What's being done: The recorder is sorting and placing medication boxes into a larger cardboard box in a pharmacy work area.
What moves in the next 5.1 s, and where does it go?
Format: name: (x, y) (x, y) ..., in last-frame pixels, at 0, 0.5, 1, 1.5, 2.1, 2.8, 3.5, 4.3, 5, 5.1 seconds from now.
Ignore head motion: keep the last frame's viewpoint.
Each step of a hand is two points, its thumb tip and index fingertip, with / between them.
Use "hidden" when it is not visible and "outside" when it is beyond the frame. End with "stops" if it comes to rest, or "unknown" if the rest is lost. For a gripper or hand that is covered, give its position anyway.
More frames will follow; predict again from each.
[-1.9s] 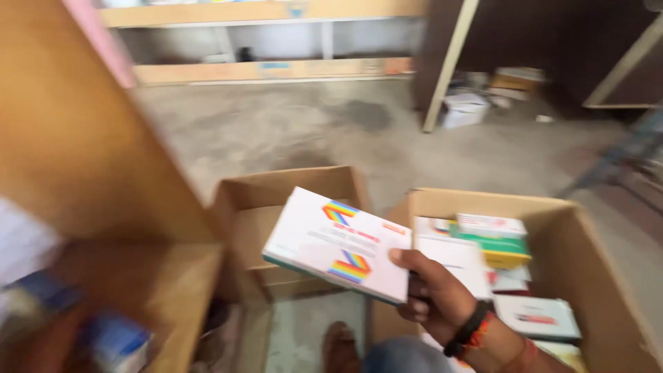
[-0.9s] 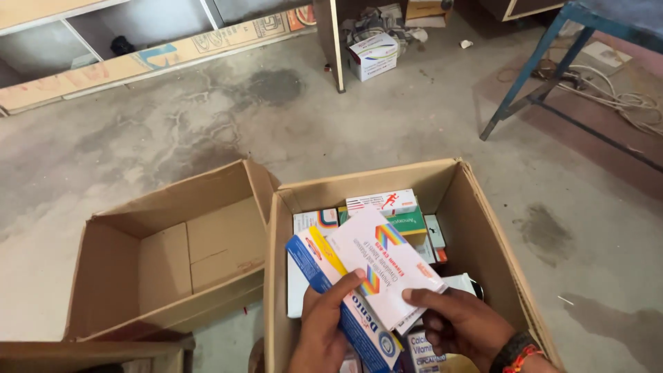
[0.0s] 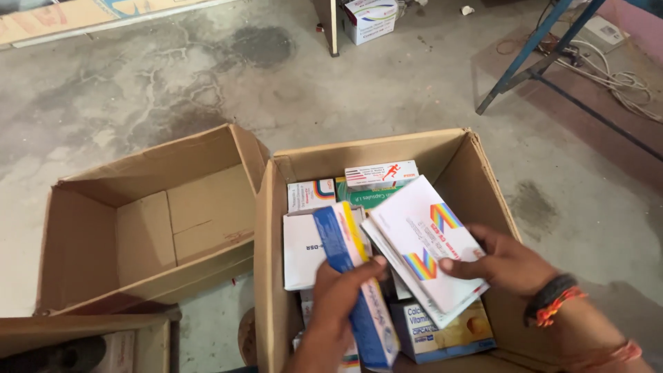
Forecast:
flat white tablet box with rainbow chevrons: (427, 247) (444, 337) (444, 337) (444, 337) (444, 337) (444, 337) (444, 337) (444, 337) hidden hidden
long blue, yellow and white Dento box: (357, 285) (332, 278) (357, 287) (426, 276) (419, 267) (377, 360) (372, 355) outside hidden hidden
left hand: (381, 264)/(376, 247) (355, 250)/(350, 241) (382, 257)/(371, 259) (401, 274)/(391, 256) (339, 234)/(331, 230) (345, 239)/(336, 234) (353, 244)/(344, 239) (239, 309)/(238, 296) outside outside
right hand: (441, 263)/(445, 244) (465, 313)/(448, 298) (432, 294)/(430, 275) (411, 294)/(426, 266) (405, 277)/(396, 276) outside/(363, 352) (374, 354)/(382, 350) (336, 289)/(329, 281) outside outside

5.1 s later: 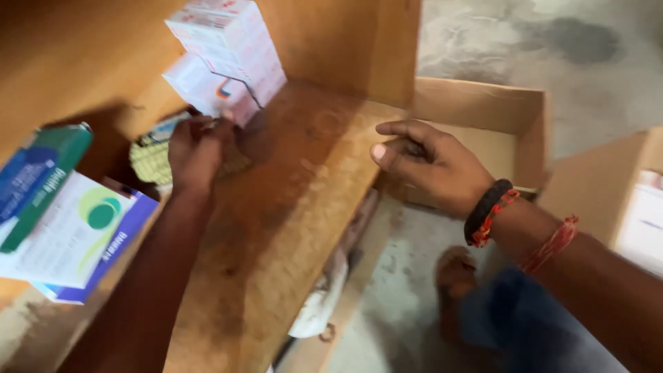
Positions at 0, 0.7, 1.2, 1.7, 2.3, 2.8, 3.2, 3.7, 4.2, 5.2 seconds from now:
white gel box with red runner: hidden hidden hidden hidden hidden hidden (303, 101) (294, 103) (284, 75) (338, 82)
white gel box with red runner: (202, 21) (202, 21) (202, 21) (202, 21) (216, 38) (231, 45) (310, 126) (307, 155) (299, 188) (299, 188)
small white syrup box with rainbow stripe: (230, 96) (230, 96) (243, 110) (266, 128) stops
small white syrup box with rainbow stripe: (189, 77) (189, 77) (207, 87) (228, 101) stops
left hand: (228, 119)/(215, 125) (148, 72)/(175, 90) (186, 79)/(192, 92) (147, 31)/(177, 48) (170, 20)/(196, 48) (199, 26)/(214, 61) (208, 43)/(202, 64) (241, 66)/(246, 86) (273, 60)/(264, 51) (352, 102)/(331, 67)
right hand: (379, 152)/(378, 134) (332, 110)/(338, 110) (351, 110)/(339, 110) (350, 111)/(342, 114) (356, 112)/(346, 117) (358, 113)/(343, 117) (352, 120)/(359, 113) (301, 156)/(332, 106) (315, 163)/(326, 117) (316, 153)/(334, 115)

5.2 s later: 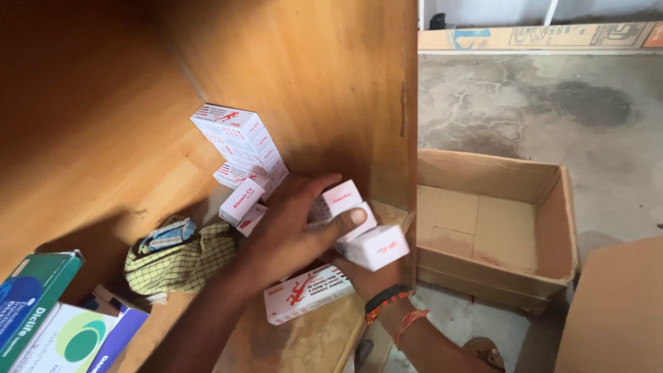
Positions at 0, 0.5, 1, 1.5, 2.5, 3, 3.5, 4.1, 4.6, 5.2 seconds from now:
white gel box with red runner: (373, 247) (629, 243) outside outside outside outside stops
white gel box with red runner: hidden (573, 233) outside outside outside outside outside outside stops
white gel box with red runner: (342, 205) (500, 221) outside outside outside outside outside outside outside outside
left hand: (358, 222)/(337, 179) (519, 232)/(540, 155) outside outside outside outside outside outside outside outside
right hand: (324, 253)/(342, 212) (521, 259)/(497, 200) outside outside outside outside outside outside outside outside

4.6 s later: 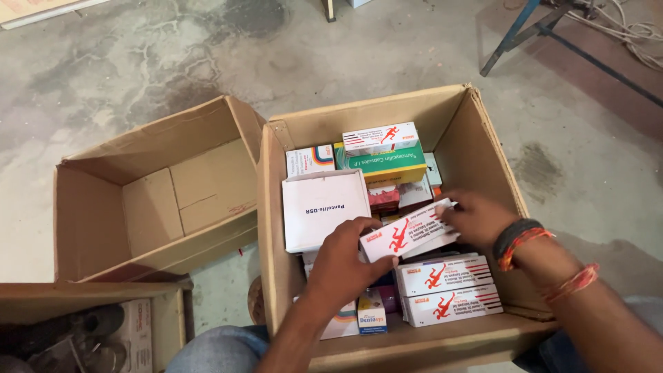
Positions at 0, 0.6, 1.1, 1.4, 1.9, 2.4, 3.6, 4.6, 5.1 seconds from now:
white gel box with red runner: (410, 232) (378, 209) (380, 213) (382, 217) (410, 220) (441, 222) (439, 255) stops
left hand: (396, 262)/(380, 227) (356, 219)/(343, 198) (355, 219)/(346, 199) (354, 222)/(346, 201) (377, 224)/(370, 207) (379, 229)/(363, 219) (357, 222)/(350, 208) outside outside
right hand: (440, 208)/(438, 208) (416, 225)/(416, 210) (419, 222)/(432, 224) (411, 219)/(421, 218) (435, 208)/(429, 182) (451, 237)/(434, 202) (399, 238)/(403, 223) outside outside

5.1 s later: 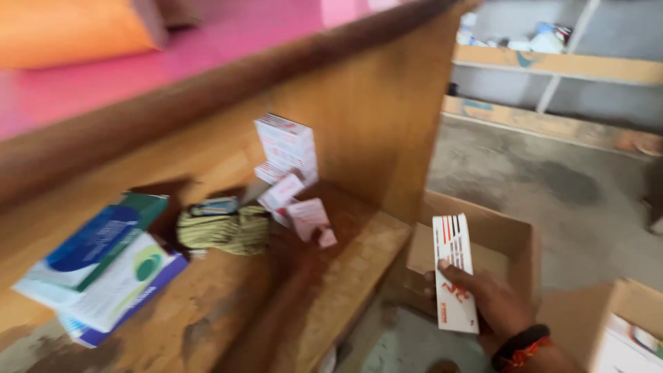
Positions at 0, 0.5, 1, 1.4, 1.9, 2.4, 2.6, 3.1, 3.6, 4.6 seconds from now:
white gel box with red runner: (454, 273) outside outside outside outside outside outside outside outside outside
small white syrup box with rainbow stripe: (312, 222) (338, 256) outside outside outside outside outside outside outside outside
left hand: (303, 247)/(271, 234) (351, 271)/(341, 257) outside outside outside outside outside outside outside outside
right hand: (445, 266)/(432, 275) outside outside outside outside outside outside outside outside outside

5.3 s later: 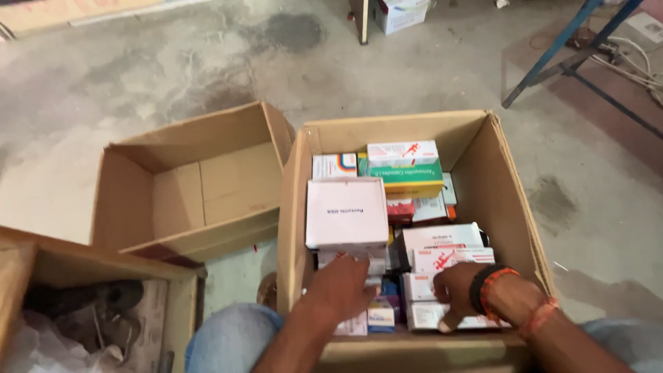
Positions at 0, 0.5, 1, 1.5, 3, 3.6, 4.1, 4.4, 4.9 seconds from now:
small white syrup box with rainbow stripe: hidden hidden hidden outside outside outside outside outside (446, 261)
small white syrup box with red panel: hidden hidden hidden outside outside outside outside outside (468, 261)
left hand: (372, 289)/(360, 273) (373, 287)/(360, 272) (377, 289)/(366, 272) (204, 355)/(196, 322) outside outside outside (107, 349)/outside (432, 295)/(372, 203)
right hand: (449, 330)/(449, 299) (437, 323)/(417, 300) (466, 316)/(444, 289) (347, 264)/(350, 244) (101, 331)/(118, 329) (103, 332)/(121, 332) (91, 337)/(110, 344) (165, 339)/(159, 321) (479, 228)/(444, 225)

